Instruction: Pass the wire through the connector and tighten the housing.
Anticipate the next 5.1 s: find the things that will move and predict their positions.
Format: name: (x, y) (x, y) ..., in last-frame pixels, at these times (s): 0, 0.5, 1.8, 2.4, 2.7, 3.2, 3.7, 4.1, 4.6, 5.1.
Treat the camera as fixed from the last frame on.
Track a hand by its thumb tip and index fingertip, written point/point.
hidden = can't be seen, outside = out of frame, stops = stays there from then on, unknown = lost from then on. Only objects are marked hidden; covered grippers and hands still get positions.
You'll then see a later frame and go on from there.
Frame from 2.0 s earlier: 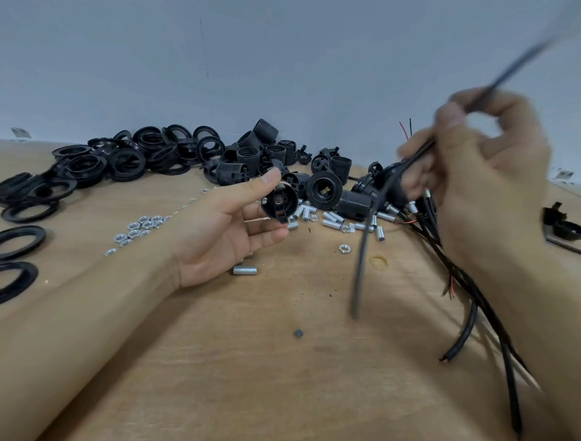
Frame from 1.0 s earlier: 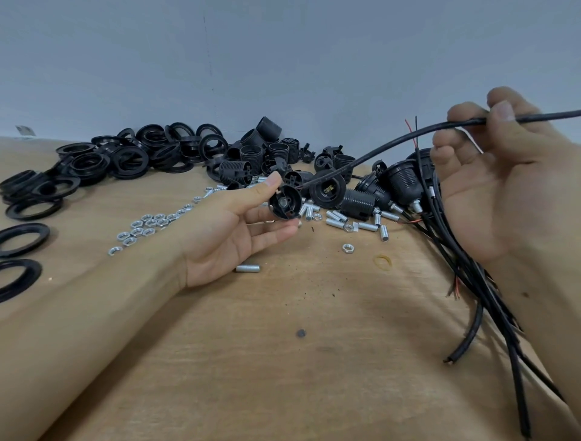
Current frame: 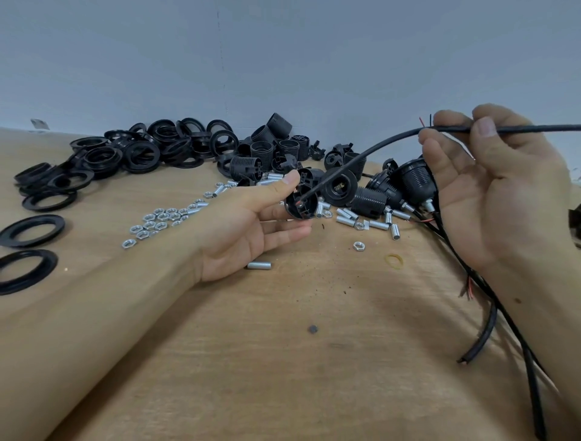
black cable with red and black leads: (440, 129) (437, 124) (384, 177) (351, 192) (379, 219) (437, 322) (439, 332) (449, 337) (448, 345) (451, 342)
black socket cap with metal stem: (301, 202) (299, 200) (313, 184) (416, 158) (421, 183) (383, 223) (372, 242) (378, 249) (371, 260) (376, 256)
black threaded socket body: (245, 167) (245, 167) (245, 167) (245, 167) (245, 167) (245, 167) (245, 167) (245, 167) (248, 171) (248, 184)
left hand: (302, 178)/(316, 194) (300, 176)/(311, 193) (291, 173)/(296, 154) (321, 197)/(334, 191) (330, 234)/(334, 215) (262, 215)/(263, 209) (258, 200)/(252, 169) (253, 194)/(249, 185) (259, 179)/(249, 153) (256, 192)/(256, 171)
right hand: (474, 126)/(474, 116) (476, 120)/(480, 112) (368, 181)/(352, 175) (419, 153)/(412, 156) (427, 164)/(401, 166) (367, 193)/(356, 199) (363, 210)/(345, 204) (355, 196)/(341, 194) (343, 205)/(337, 210) (342, 210)/(338, 213)

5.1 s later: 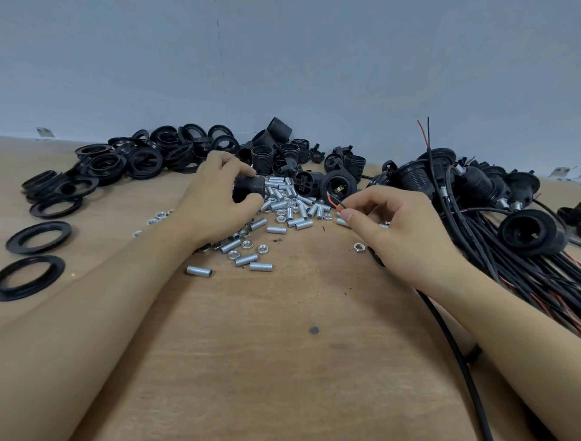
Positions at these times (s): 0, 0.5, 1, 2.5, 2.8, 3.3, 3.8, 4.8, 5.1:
black cable with red and black leads: (451, 341) (454, 341) (454, 343) (448, 350) (454, 350) (452, 353) (450, 355) (456, 345) (458, 354)
black socket cap with metal stem: (376, 257) hidden hidden hidden hidden (365, 263) (362, 263) (374, 261) (374, 262)
black threaded socket body: (249, 188) (253, 181) (240, 163) (303, 211) (303, 212) (303, 217) (302, 218) (300, 209) (302, 213)
left hand: (257, 196)/(256, 175) (245, 202)/(264, 170) (276, 180)/(241, 138) (301, 162)/(297, 223) (301, 161)/(302, 230) (301, 163)/(322, 238) (302, 166)/(317, 239) (300, 164)/(287, 216) (303, 167)/(305, 229)
right hand: (342, 213)/(338, 215) (344, 212)/(340, 212) (342, 214)/(340, 214) (333, 202)/(337, 215) (328, 205)/(329, 210) (326, 208)/(330, 214) (323, 212)/(327, 216) (332, 205)/(338, 220) (329, 212)/(339, 225)

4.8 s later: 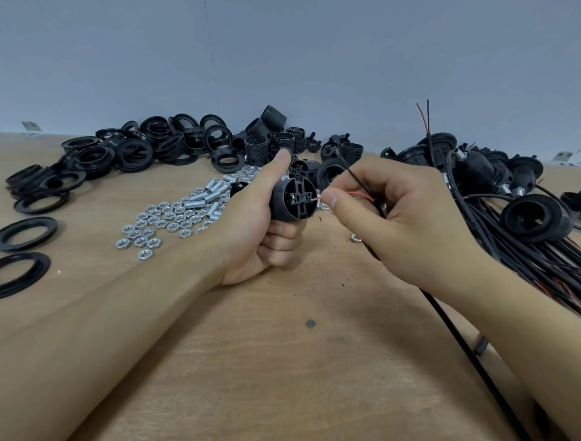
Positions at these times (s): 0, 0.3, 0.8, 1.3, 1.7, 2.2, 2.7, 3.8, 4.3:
black cable with red and black leads: (458, 336) (461, 346) (460, 346) (458, 341) (448, 345) (456, 347) (457, 353) (493, 345) hidden
black socket cap with metal stem: (372, 251) (372, 252) (372, 254) (371, 256) (360, 261) hidden hidden hidden hidden
black threaded socket body: (293, 198) (296, 202) (294, 201) (294, 201) (293, 201) (297, 205) (298, 207) (310, 200) (305, 196)
left hand: (293, 151)/(280, 206) (296, 154)/(300, 219) (295, 153)/(286, 213) (294, 155)/(279, 209) (294, 152)/(282, 210) (298, 154)/(289, 215) (299, 155)/(286, 217) (307, 166)/(325, 200) (302, 162)/(320, 200)
right hand: (327, 193)/(334, 208) (324, 200)/(335, 214) (322, 201)/(332, 217) (323, 201)/(332, 213) (316, 203)/(323, 216) (314, 207)/(326, 222) (312, 213)/(324, 228) (361, 163)/(342, 170) (352, 175)/(344, 178)

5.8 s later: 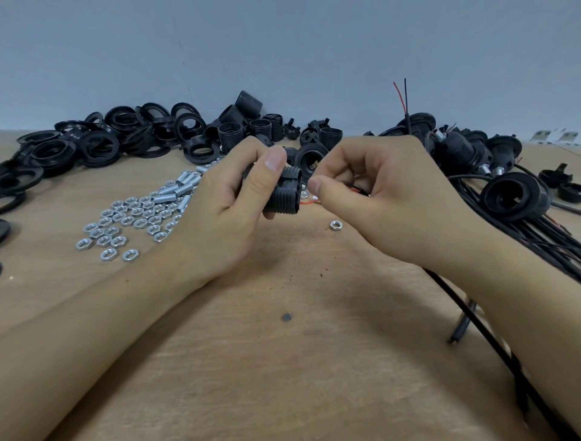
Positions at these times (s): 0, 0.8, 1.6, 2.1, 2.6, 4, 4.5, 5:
black cable with red and black leads: (477, 323) (464, 329) (444, 327) (441, 325) (427, 313) (283, 186) (289, 198) (347, 203)
black socket cap with metal stem: hidden (375, 253) (358, 249) (354, 252) (340, 233) (317, 182) (311, 193) (307, 186)
black threaded socket body: (280, 190) (271, 195) (271, 189) (269, 204) (264, 198) (246, 184) (255, 190) (265, 181)
left hand: (277, 150)/(278, 182) (264, 144)/(278, 189) (251, 144)/(269, 192) (270, 165)/(253, 202) (262, 156)/(253, 192) (220, 118)/(250, 176) (238, 119)/(252, 186) (263, 141)/(260, 184)
right hand: (312, 186)/(316, 198) (302, 190)/(319, 212) (307, 154)/(306, 190) (311, 166)/(308, 187) (317, 254)/(323, 217) (300, 210)/(289, 154) (287, 201)/(264, 140) (285, 210)/(295, 170)

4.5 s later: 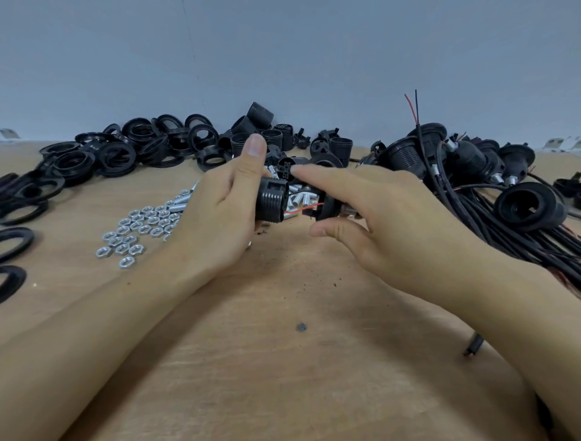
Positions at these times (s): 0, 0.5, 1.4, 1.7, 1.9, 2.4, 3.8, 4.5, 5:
black cable with red and black leads: (304, 208) (362, 214) (361, 215) (359, 218) (357, 218) (345, 228) (398, 184) (387, 190) (382, 191)
black socket cap with metal stem: (327, 204) (322, 197) (321, 204) (317, 208) (316, 207) (310, 219) (371, 163) (357, 173) (354, 176)
black threaded socket body: (271, 200) (281, 192) (286, 203) (286, 207) (291, 209) (285, 220) (345, 156) (327, 168) (325, 171)
black plastic socket ring: (41, 188) (41, 188) (41, 188) (41, 188) (41, 188) (41, 188) (36, 185) (178, 180) (200, 178)
left hand: (255, 133)/(266, 196) (280, 154)/(276, 195) (284, 161)/(284, 203) (276, 169)/(292, 201) (273, 170)/(302, 190) (275, 181)/(323, 200) (132, 193)/(103, 189) (210, 190)/(209, 177) (205, 193)/(204, 186)
right hand: (303, 212)/(280, 152) (301, 221)/(310, 181) (305, 221)/(302, 202) (303, 222)/(281, 179) (303, 219)/(280, 162) (293, 236)/(273, 181) (357, 177)/(355, 144) (343, 188)/(338, 151) (339, 192)/(334, 153)

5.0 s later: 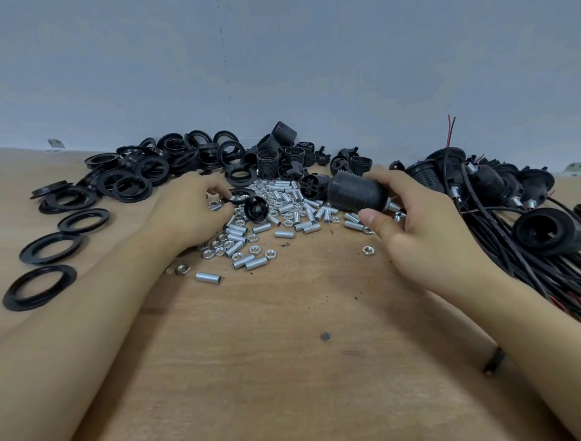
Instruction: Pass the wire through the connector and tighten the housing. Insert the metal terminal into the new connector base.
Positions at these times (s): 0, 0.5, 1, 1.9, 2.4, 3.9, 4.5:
black cable with red and black leads: (403, 212) (401, 211) (396, 218) (396, 221) (394, 222) hidden (490, 240)
black socket cap with metal stem: (377, 196) (373, 195) (362, 208) (365, 204) (365, 206) (485, 160) (486, 164)
black threaded socket body: (349, 191) (344, 188) (329, 204) (337, 200) (340, 203) (481, 146) (485, 152)
black plastic socket ring: (238, 195) (256, 166) (307, 199) (322, 199) (325, 204) (480, 135) (485, 142)
left hand: (233, 205)/(233, 200) (265, 161)/(251, 173) (307, 191)/(306, 180) (244, 135)/(285, 138) (237, 131)/(289, 152) (318, 215)/(307, 235) (266, 224)/(266, 210)
right hand: (362, 211)/(358, 175) (356, 209)/(352, 172) (347, 226)/(340, 178) (352, 216)/(346, 183) (352, 219)/(344, 187) (486, 193)/(501, 184) (357, 225)/(343, 221)

